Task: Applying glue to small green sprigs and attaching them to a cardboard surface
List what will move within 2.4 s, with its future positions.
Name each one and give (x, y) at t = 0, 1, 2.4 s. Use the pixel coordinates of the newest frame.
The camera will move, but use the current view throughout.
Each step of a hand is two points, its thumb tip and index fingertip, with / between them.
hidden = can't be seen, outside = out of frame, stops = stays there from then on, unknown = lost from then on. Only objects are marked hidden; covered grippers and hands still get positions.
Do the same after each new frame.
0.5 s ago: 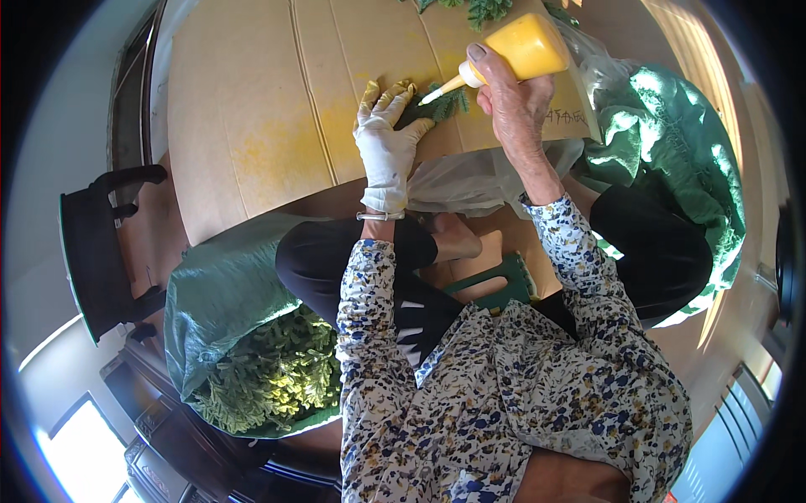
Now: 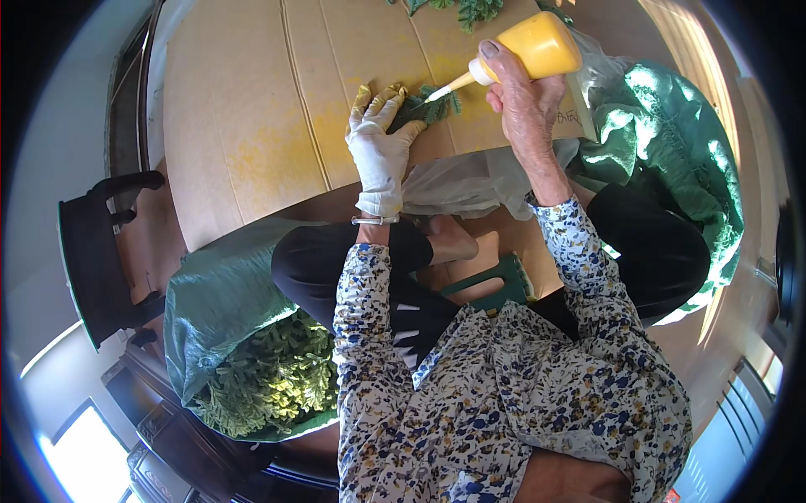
yellow glue squeeze bottle: (530, 49) (538, 44) (557, 35)
right hand: (485, 46)/(493, 50) (493, 43)/(499, 45) (519, 29)/(525, 35)

